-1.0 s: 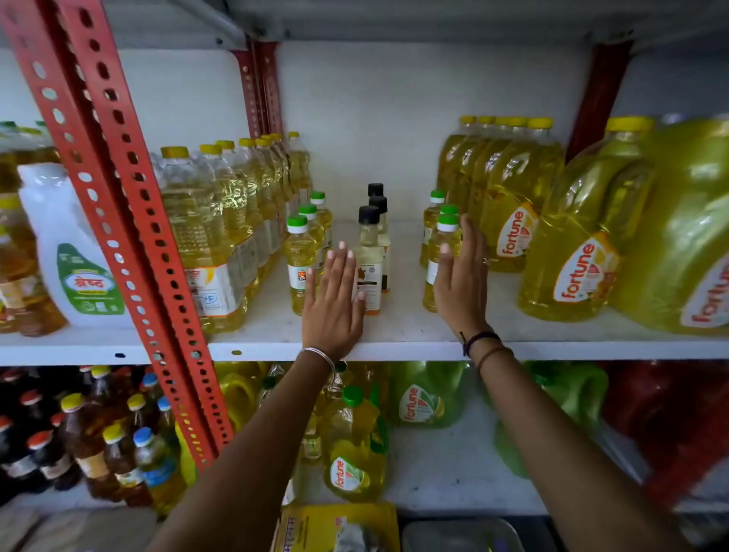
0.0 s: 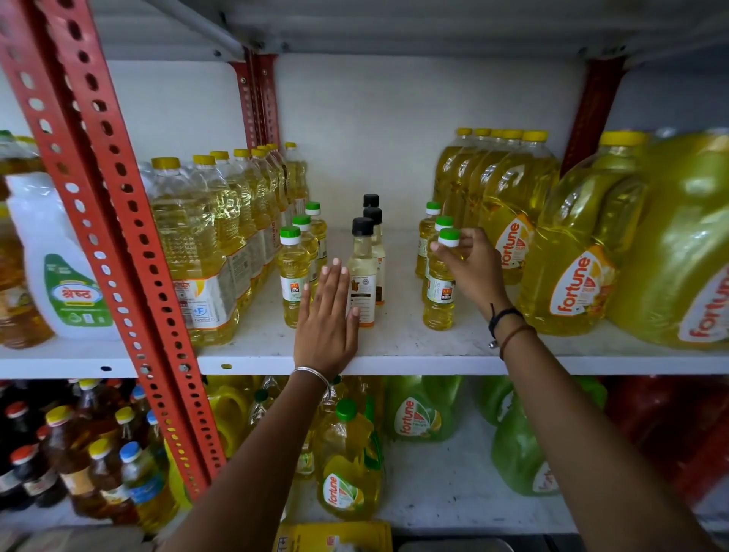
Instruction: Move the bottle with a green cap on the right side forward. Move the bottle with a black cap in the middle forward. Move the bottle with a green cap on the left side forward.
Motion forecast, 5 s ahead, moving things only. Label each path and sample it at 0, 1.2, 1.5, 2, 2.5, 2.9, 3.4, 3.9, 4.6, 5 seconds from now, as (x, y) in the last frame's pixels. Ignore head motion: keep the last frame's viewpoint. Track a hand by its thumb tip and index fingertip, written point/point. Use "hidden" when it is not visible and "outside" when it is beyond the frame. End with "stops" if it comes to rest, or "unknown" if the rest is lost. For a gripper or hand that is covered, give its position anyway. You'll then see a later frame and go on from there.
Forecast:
small green-capped oil bottle: (441, 283) (458, 304) stops
small black-capped bottle: (362, 277) (362, 277) (362, 277) (362, 277) (367, 281) (368, 280) (372, 287) (378, 297) (384, 293) (384, 293)
left hand: (353, 304)/(339, 267) (354, 306)/(342, 270) (322, 309)/(308, 270) (280, 306)/(268, 268) (282, 308)/(271, 270) (283, 309)/(271, 271) (282, 308)/(272, 271) (283, 308)/(272, 271) (235, 295)/(221, 251) (236, 295)/(221, 252)
right hand: (430, 244)/(448, 238) (450, 262)/(460, 253) (456, 242)/(486, 225) (360, 249)/(376, 229) (357, 251)/(368, 243) (350, 248)/(376, 241) (360, 257)/(376, 251) (365, 266)/(381, 257) (293, 247)/(309, 233) (285, 248)/(292, 233)

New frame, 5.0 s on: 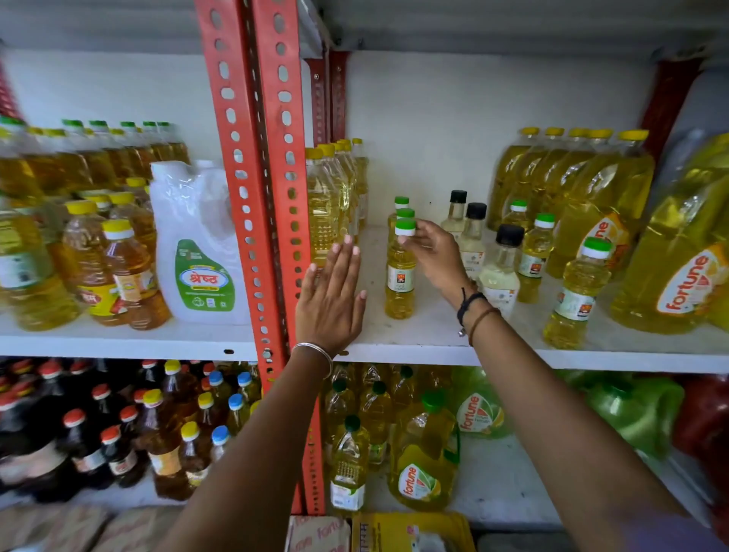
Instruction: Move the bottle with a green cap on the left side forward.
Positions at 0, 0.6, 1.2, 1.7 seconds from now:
small green-capped oil bottle: (401, 271) (395, 272) (404, 288) (407, 290)

